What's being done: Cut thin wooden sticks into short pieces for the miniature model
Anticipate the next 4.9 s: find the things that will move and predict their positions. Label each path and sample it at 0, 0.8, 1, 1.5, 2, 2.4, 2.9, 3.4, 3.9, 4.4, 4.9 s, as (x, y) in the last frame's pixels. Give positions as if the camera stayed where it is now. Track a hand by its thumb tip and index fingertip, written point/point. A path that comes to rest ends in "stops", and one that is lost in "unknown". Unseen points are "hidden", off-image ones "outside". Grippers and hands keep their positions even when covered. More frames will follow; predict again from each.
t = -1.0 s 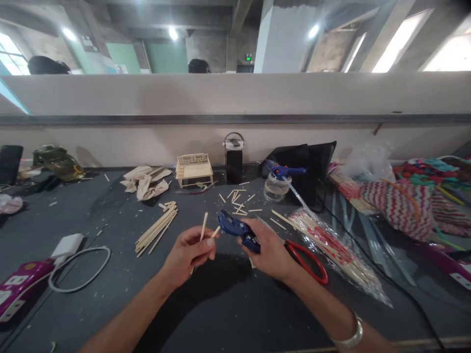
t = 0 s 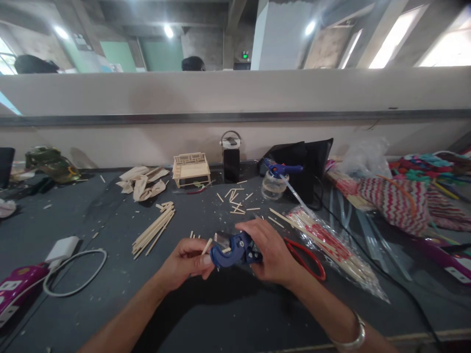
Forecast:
blue ratchet cutter: (235, 251) (235, 254) (234, 255) (234, 258) (234, 261) (236, 259) (236, 259) (235, 258) (237, 256) (237, 250) (236, 254)
left hand: (210, 262)/(212, 268) (206, 263)/(208, 259) (206, 264)/(208, 259) (208, 264)/(211, 263) (208, 265)/(210, 267) (208, 266)/(211, 268) (205, 268)/(209, 269) (205, 265)/(207, 270) (205, 262)/(209, 264) (205, 257)/(211, 259) (203, 262)/(207, 271)
right hand: (252, 256)/(236, 229) (252, 257)/(236, 231) (254, 259)/(236, 233) (255, 260)/(236, 235) (256, 260)/(237, 235) (256, 258)/(239, 236) (256, 254)/(241, 237) (259, 258)/(243, 240) (257, 254)/(245, 239) (253, 253)/(241, 234) (257, 256)/(241, 236)

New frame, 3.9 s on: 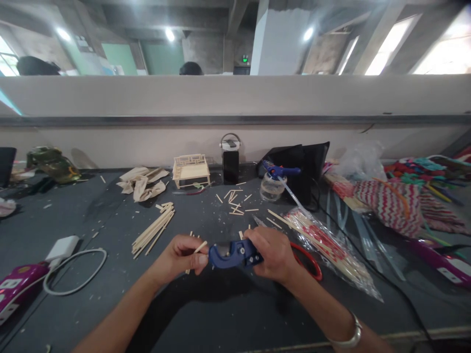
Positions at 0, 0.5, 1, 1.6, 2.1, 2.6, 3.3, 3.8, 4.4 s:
blue ratchet cutter: (235, 255) (236, 249) (234, 253) (233, 257) (233, 259) (250, 228) (253, 221) stops
pair of thin wooden sticks: (197, 256) (196, 252) (198, 253) (197, 255) (197, 255) (198, 237) (205, 237) (206, 238) (212, 239)
left hand: (205, 260)/(208, 263) (204, 255)/(211, 258) (202, 261)/(206, 270) (204, 262)/(202, 275) (203, 263)/(202, 274) (201, 235)/(207, 239) (213, 235)/(215, 242) (212, 235)/(217, 241) (214, 237)/(218, 250)
right hand: (255, 254)/(244, 238) (251, 253)/(240, 233) (255, 256)/(240, 235) (257, 256)/(242, 237) (256, 258)/(247, 249) (254, 237)/(250, 225) (251, 230)/(252, 223) stops

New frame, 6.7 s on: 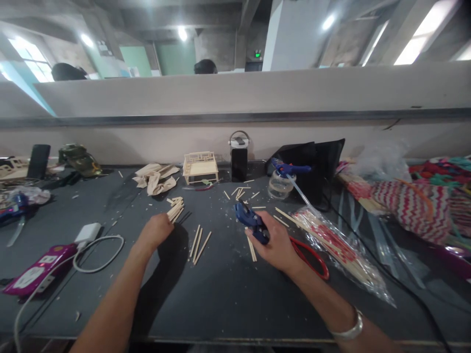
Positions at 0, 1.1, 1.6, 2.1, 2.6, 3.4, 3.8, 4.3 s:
blue ratchet cutter: (252, 223) (253, 218) (253, 218) (252, 217) (256, 217) (267, 209) (254, 227) (263, 220)
small bunch of wooden sticks: (174, 216) (220, 219) (222, 220) (224, 222) (229, 225) (240, 244) (241, 243) (218, 225)
left hand: (171, 226)/(171, 230) (228, 224)/(230, 227) (230, 227)/(232, 230) (232, 229)/(233, 233) (226, 223)/(239, 239) (244, 242)/(250, 247) (244, 243)/(249, 252) (218, 219)/(223, 226)
right hand: (251, 231)/(250, 219) (251, 229)/(252, 216) (251, 229)/(251, 217) (250, 228)/(251, 216) (252, 227)/(252, 216) (251, 225)/(251, 225) (247, 237)/(247, 233) (251, 230)/(251, 217)

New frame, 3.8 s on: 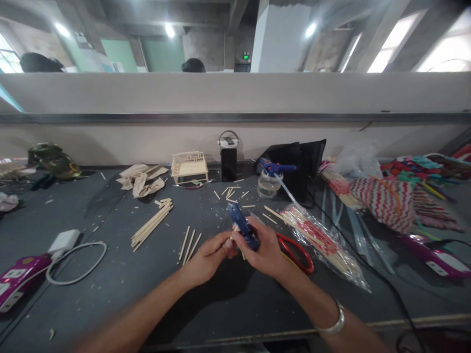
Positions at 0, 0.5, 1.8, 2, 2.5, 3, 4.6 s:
blue ratchet cutter: (243, 227) (252, 219) (245, 221) (245, 222) (244, 221) (242, 223) (258, 219)
small bunch of wooden sticks: (230, 243) (207, 225) (211, 227) (213, 228) (213, 228) (214, 230) (228, 245)
left hand: (234, 242)/(239, 251) (207, 220)/(212, 227) (210, 222)/(222, 229) (208, 219)/(226, 226) (208, 219)/(227, 226) (213, 222)/(224, 232) (229, 239)/(239, 251)
right hand: (236, 237)/(237, 233) (240, 229)/(240, 217) (237, 232)/(238, 220) (237, 232)/(237, 221) (236, 233)/(236, 221) (235, 233)/(235, 222) (239, 235)/(238, 217)

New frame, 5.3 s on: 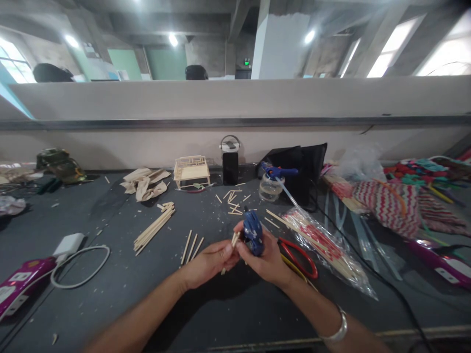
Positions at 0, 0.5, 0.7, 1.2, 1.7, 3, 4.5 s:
blue ratchet cutter: (252, 233) (250, 236) (250, 238) (246, 242) (249, 236) (234, 226) (237, 221)
small bunch of wooden sticks: (231, 250) (228, 245) (227, 244) (226, 244) (217, 236) (225, 241) (223, 243)
right hand: (238, 244)/(237, 232) (236, 245)/(233, 228) (237, 246)/(234, 228) (237, 247)/(232, 231) (233, 243)/(233, 227) (230, 236)/(226, 224) (224, 234)/(225, 227)

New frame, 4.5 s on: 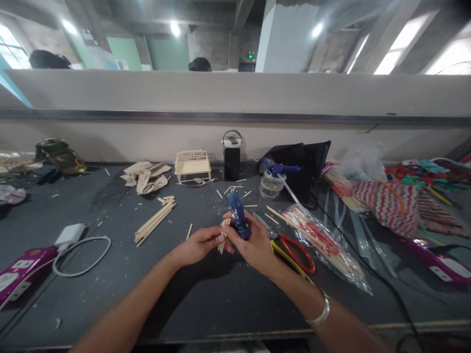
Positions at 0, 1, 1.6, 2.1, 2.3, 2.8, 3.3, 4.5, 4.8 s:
blue ratchet cutter: (238, 216) (238, 217) (236, 222) (233, 224) (235, 223) (243, 213) (239, 218) (234, 216) (233, 217)
small bunch of wooden sticks: (224, 236) (224, 236) (224, 237) (224, 240) (224, 240) (226, 232) (226, 233) (206, 235) (205, 236)
left hand: (227, 238)/(230, 247) (226, 234)/(230, 236) (224, 232)/(229, 232) (224, 235)/(228, 242) (225, 235)/(230, 242) (226, 234)/(234, 237) (228, 235)/(233, 245) (214, 226)/(216, 238) (212, 227)/(213, 238)
right hand: (225, 228)/(226, 221) (229, 226)/(229, 222) (232, 232)/(228, 223) (237, 232)/(231, 220) (234, 231)/(232, 218) (230, 224)/(233, 217) (231, 227)/(232, 225) (242, 224)/(235, 204) (244, 227)/(234, 204)

